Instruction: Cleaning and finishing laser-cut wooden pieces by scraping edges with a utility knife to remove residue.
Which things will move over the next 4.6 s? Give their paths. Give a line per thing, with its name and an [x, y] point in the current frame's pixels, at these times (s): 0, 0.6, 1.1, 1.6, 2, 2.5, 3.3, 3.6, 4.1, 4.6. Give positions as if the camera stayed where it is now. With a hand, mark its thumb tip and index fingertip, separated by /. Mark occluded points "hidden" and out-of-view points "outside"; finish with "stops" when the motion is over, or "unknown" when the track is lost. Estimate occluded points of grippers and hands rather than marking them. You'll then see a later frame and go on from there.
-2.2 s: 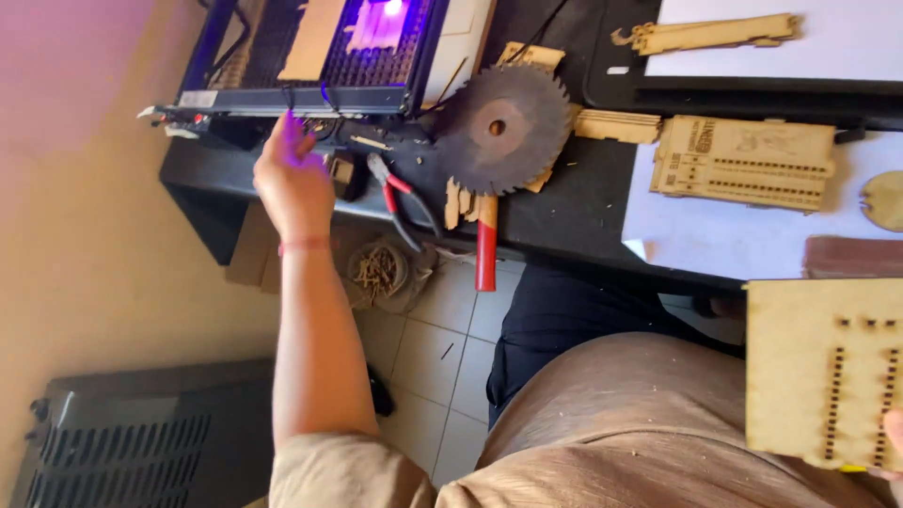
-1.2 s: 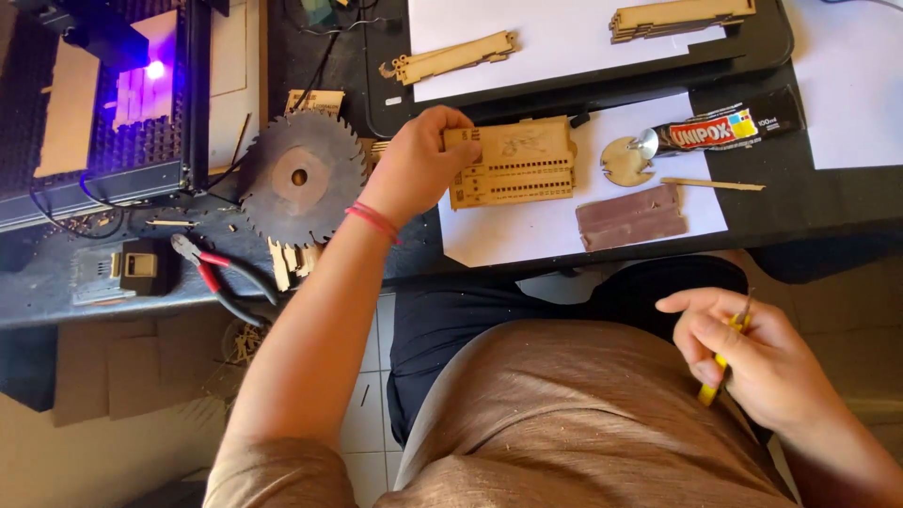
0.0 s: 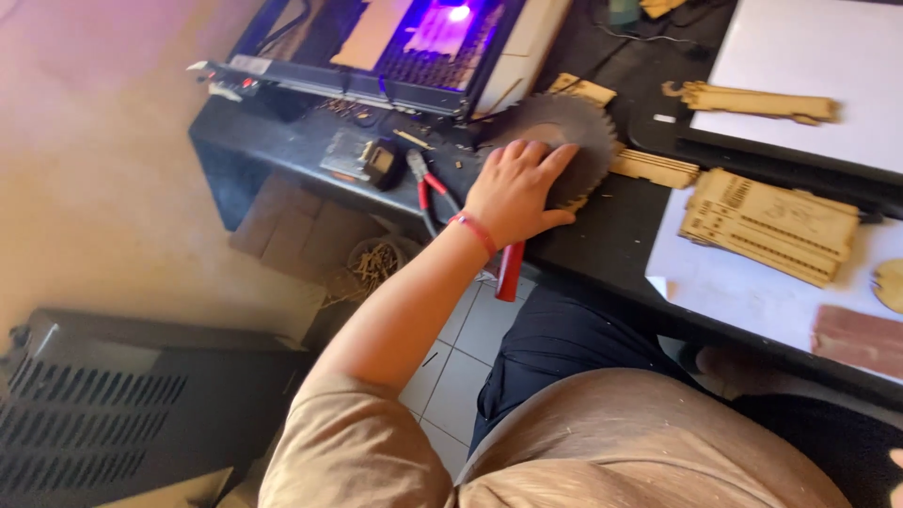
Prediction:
circular saw blade: [547, 150] [559, 134] [485, 57] [587, 61] [580, 39] stops
hammer with red-tipped wooden handle: [514, 247] [514, 247] [514, 247] [514, 247] [514, 247] [514, 247] [514, 247] [514, 247] [514, 247] [554, 195]
bunch of small wooden strips: [502, 199] [502, 199] [502, 199] [502, 199] [502, 199] [502, 199] [502, 199] [502, 199] [510, 190] [500, 175]
left hand: [568, 224]/[570, 147] [555, 234]/[580, 133] [514, 137]/[516, 46] [608, 123]/[621, 52] [605, 97]/[612, 31] [601, 93]/[609, 30] [591, 70]/[597, 37] [544, 121]/[530, 130] [521, 203]/[496, 184] [494, 187]/[496, 153]

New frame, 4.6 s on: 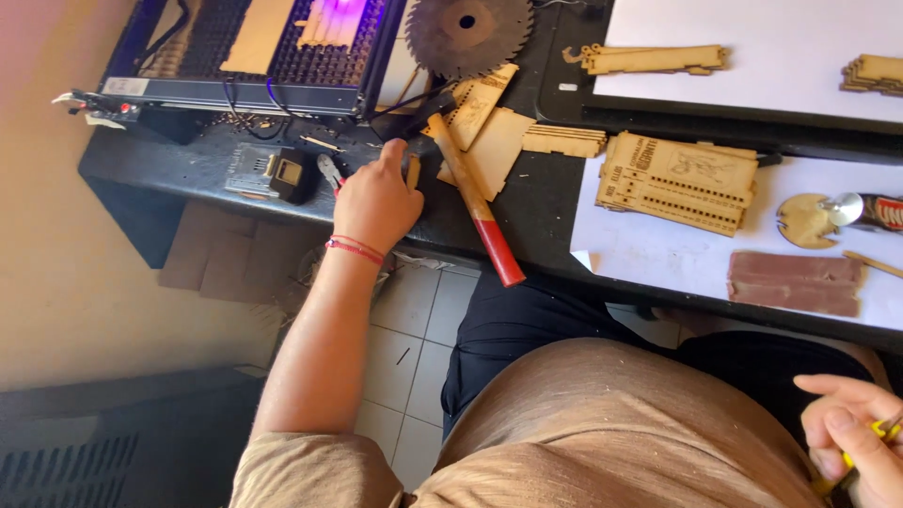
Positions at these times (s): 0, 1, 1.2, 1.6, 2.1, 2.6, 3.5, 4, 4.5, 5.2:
yellow utility knife: [866, 444] [844, 447] [844, 442] [862, 454] [860, 449] [862, 448] [862, 405] [877, 444] [887, 433] outside
hammer with red-tipped wooden handle: [467, 189] [443, 195] [432, 202] [439, 192] stops
bunch of small wooden strips: [412, 175] [542, 186] stops
plain tabbed wooden panel: [492, 152] [492, 152] [492, 152] [493, 149] [494, 142] [500, 141] [696, 320] [721, 359] [707, 220] [867, 358]
left hand: [405, 191]/[401, 154] [455, 207]/[461, 174] [480, 202]/[446, 174] [496, 191]/[465, 145] [488, 176]/[480, 177] [492, 170]/[491, 191] [613, 264]/[613, 267] [644, 341]/[646, 317] [632, 210]/[656, 205] [670, 229]/[696, 170]
right hand: [834, 415]/[802, 379] [820, 409]/[788, 375] [818, 410]/[786, 375] [833, 419]/[802, 382] [833, 416]/[801, 382] [832, 416]/[800, 381] [795, 356]/[801, 406] [816, 402]/[810, 440] [834, 392]/[809, 348] outside

